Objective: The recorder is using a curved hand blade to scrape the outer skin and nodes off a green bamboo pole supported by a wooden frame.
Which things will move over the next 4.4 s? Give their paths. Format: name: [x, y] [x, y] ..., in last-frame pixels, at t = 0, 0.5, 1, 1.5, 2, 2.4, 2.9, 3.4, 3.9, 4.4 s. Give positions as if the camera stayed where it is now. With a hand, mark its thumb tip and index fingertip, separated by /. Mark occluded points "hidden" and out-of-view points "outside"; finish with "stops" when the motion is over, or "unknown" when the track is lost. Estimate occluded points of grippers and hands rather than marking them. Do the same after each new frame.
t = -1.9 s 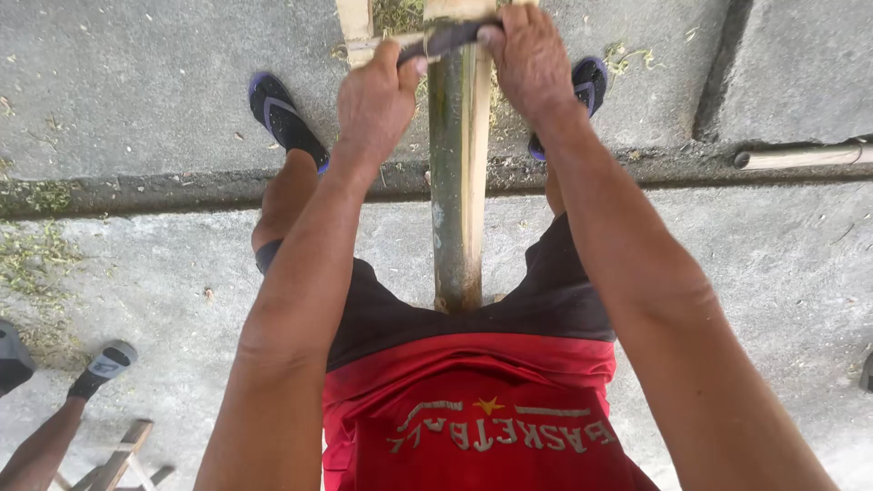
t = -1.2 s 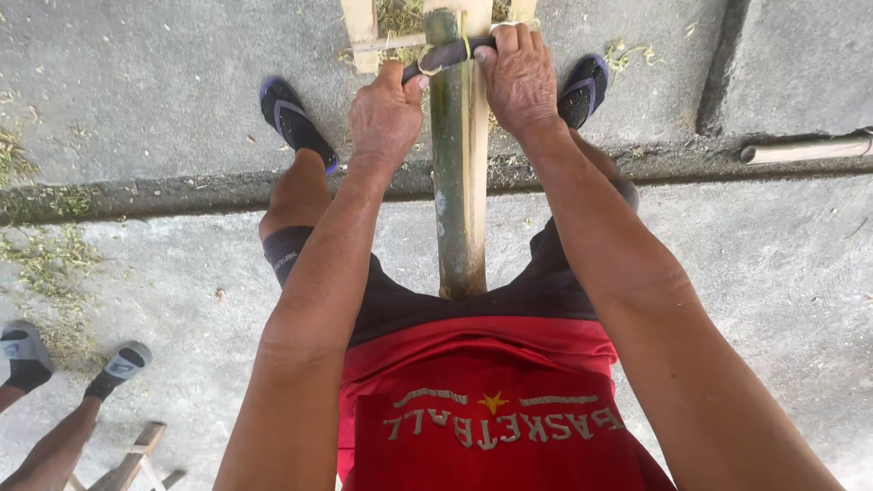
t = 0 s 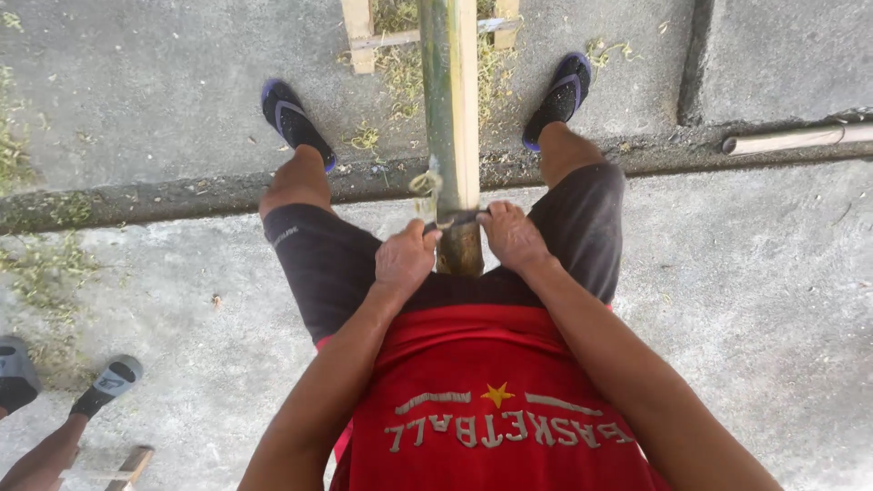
curved dark hand blade: [454, 220] [446, 65] [444, 42] [448, 110] [458, 217] [445, 90] [438, 48] [448, 172] [455, 118] [446, 102]
left hand: [436, 233]/[420, 236] [418, 79]/[406, 89] [420, 63]/[407, 67] [428, 126]/[413, 131] [440, 230]/[424, 233] [414, 102]/[406, 110] [412, 64]/[400, 75] [428, 188]/[415, 195] [429, 138]/[414, 150] [422, 122]/[405, 129]
right hand: [481, 217]/[493, 214] [478, 49]/[488, 64] [477, 25]/[482, 34] [482, 99]/[488, 100] [488, 209]/[494, 208] [479, 84]/[486, 88] [474, 38]/[483, 46] [484, 169]/[492, 160] [496, 110]/[498, 107] [481, 95]/[490, 97]

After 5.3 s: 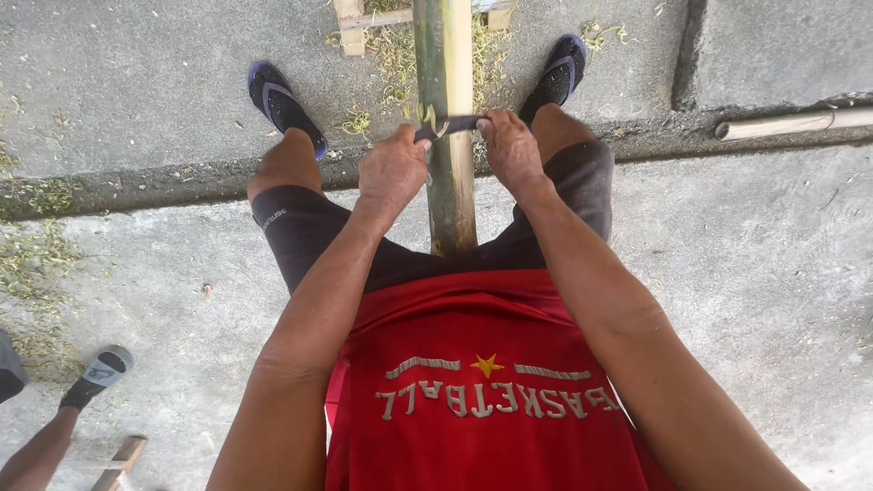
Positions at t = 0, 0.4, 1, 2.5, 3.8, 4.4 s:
curved dark hand blade: [449, 125] [452, 191] [439, 183] outside [449, 181] [444, 33]
left hand: [429, 142]/[411, 144] [430, 208]/[416, 208] [419, 203]/[404, 202] outside [434, 187]/[416, 190] [424, 45]/[409, 66]
right hand: [482, 118]/[488, 125] [481, 191]/[486, 191] [477, 178]/[484, 178] outside [486, 178]/[496, 177] [480, 28]/[495, 28]

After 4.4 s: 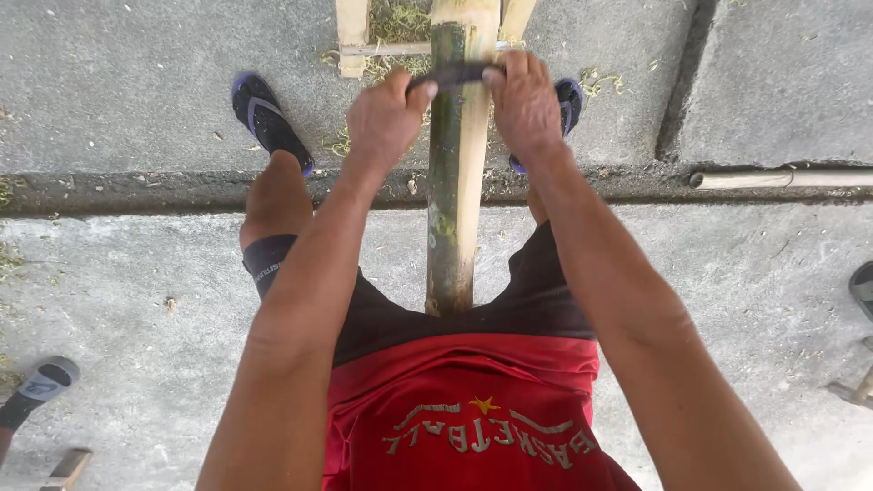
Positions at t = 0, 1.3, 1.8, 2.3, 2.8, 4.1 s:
curved dark hand blade: [453, 74] [439, 168] [452, 33] [446, 109] [453, 43] [452, 63]
left hand: [433, 85]/[415, 102] [419, 177]/[404, 190] [432, 41]/[409, 51] [428, 118]/[406, 136] [434, 56]/[410, 66] [431, 74]/[412, 92]
right hand: [489, 73]/[502, 73] [475, 169]/[486, 159] [489, 35]/[498, 35] [481, 105]/[491, 110] [487, 39]/[497, 33] [492, 60]/[499, 61]

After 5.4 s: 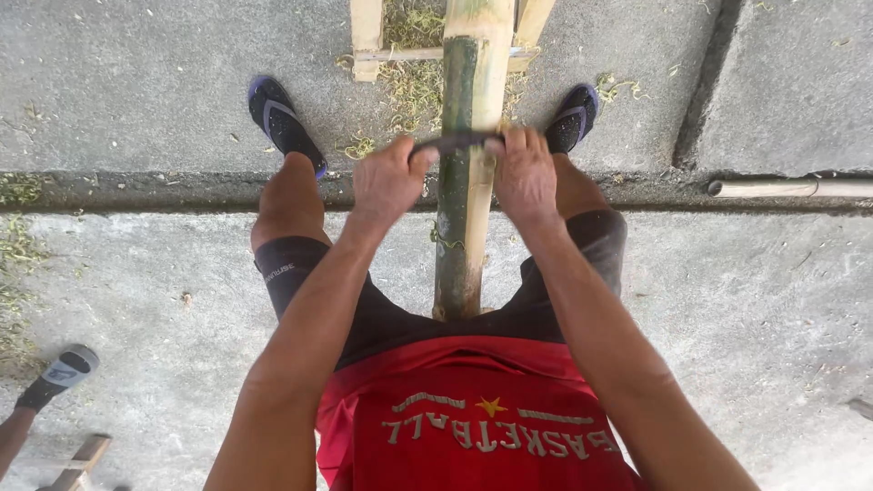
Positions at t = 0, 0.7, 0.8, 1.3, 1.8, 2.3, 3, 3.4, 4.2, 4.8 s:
curved dark hand blade: [453, 140] [458, 103] [460, 94] [460, 116] [466, 75] [458, 75] [468, 53] [460, 118] stops
left hand: [434, 153]/[415, 169] [441, 113]/[417, 127] [437, 104]/[418, 119] [438, 127]/[420, 144] [446, 90]/[427, 106] [434, 94]/[420, 116] [446, 68]/[424, 81] [442, 129]/[421, 146] [439, 133]/[424, 152] [445, 130]/[427, 139]
right hand: [494, 143]/[506, 137] [497, 105]/[508, 103] [496, 85]/[505, 85] [498, 111]/[508, 115] [502, 67]/[509, 67] [502, 71]/[506, 76] [510, 48]/[519, 40] [501, 114]/[508, 114] [502, 117]/[508, 115] [500, 121]/[509, 129]

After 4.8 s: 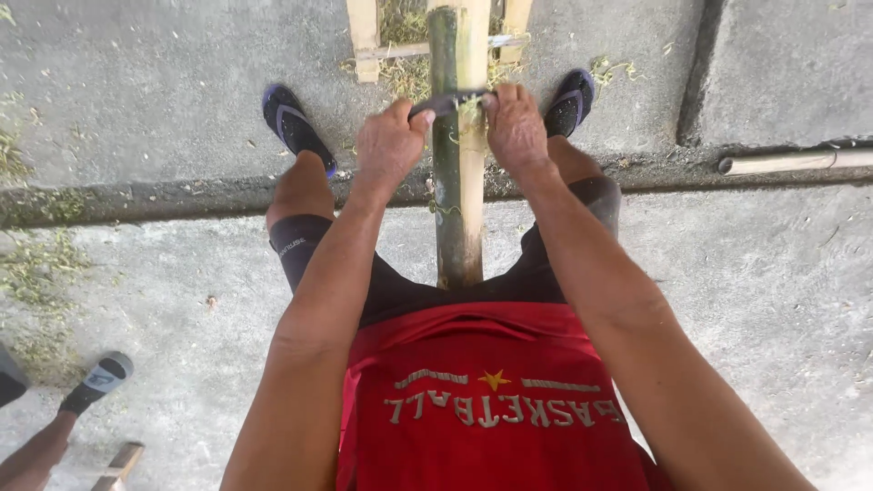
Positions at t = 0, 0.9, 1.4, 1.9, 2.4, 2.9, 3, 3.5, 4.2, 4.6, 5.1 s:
curved dark hand blade: [447, 101] [448, 192] [440, 198] [349, 129] [352, 134] [380, 101] [412, 77] [449, 28] [450, 119] [451, 163] [453, 202]
left hand: [431, 107]/[415, 118] [431, 202]/[411, 209] [421, 218]/[407, 217] [354, 172]/[358, 184] [353, 172]/[360, 183] [372, 142]/[375, 156] [396, 111]/[389, 130] [430, 51]/[417, 57] [431, 138]/[416, 142] [434, 178]/[420, 186] [434, 215]/[418, 218]
right hand: [486, 97]/[497, 106] [481, 188]/[490, 185] [486, 201]/[500, 181] [419, 211]/[416, 181] [458, 134]/[473, 94] [419, 140]/[420, 115] [456, 71]/[465, 50] [487, 22]/[489, 3] [481, 115]/[484, 106] [482, 160]/[485, 148] [484, 202]/[485, 190]

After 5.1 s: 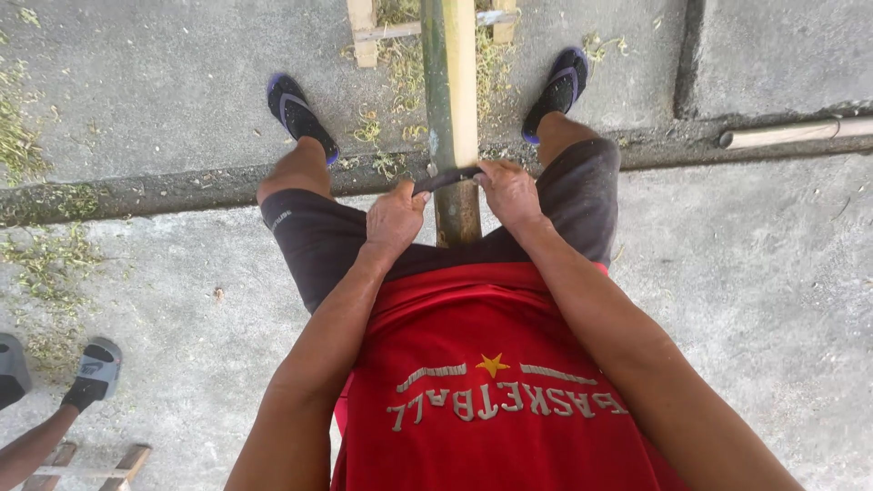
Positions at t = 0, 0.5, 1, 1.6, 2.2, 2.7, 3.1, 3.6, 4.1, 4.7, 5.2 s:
curved dark hand blade: [446, 177] [449, 124] [453, 187] [444, 129] [446, 187] [444, 151] [445, 199] [443, 155] [445, 161] [444, 160] [447, 177]
left hand: [426, 191]/[411, 194] [433, 139]/[423, 143] [437, 202]/[422, 204] [425, 148]/[411, 149] [428, 201]/[413, 205] [425, 166]/[410, 171] [428, 211]/[415, 211] [425, 171]/[411, 171] [426, 174]/[414, 176] [426, 173]/[410, 181] [427, 189]/[415, 184]
right hand: [477, 177]/[478, 165] [477, 119]/[484, 113] [479, 182]/[486, 180] [472, 124]/[483, 118] [476, 184]/[485, 173] [472, 149]/[484, 142] [474, 195]/[485, 185] [472, 159]/[487, 155] [475, 158]/[488, 157] [473, 155]/[488, 156] [480, 173]/[488, 174]

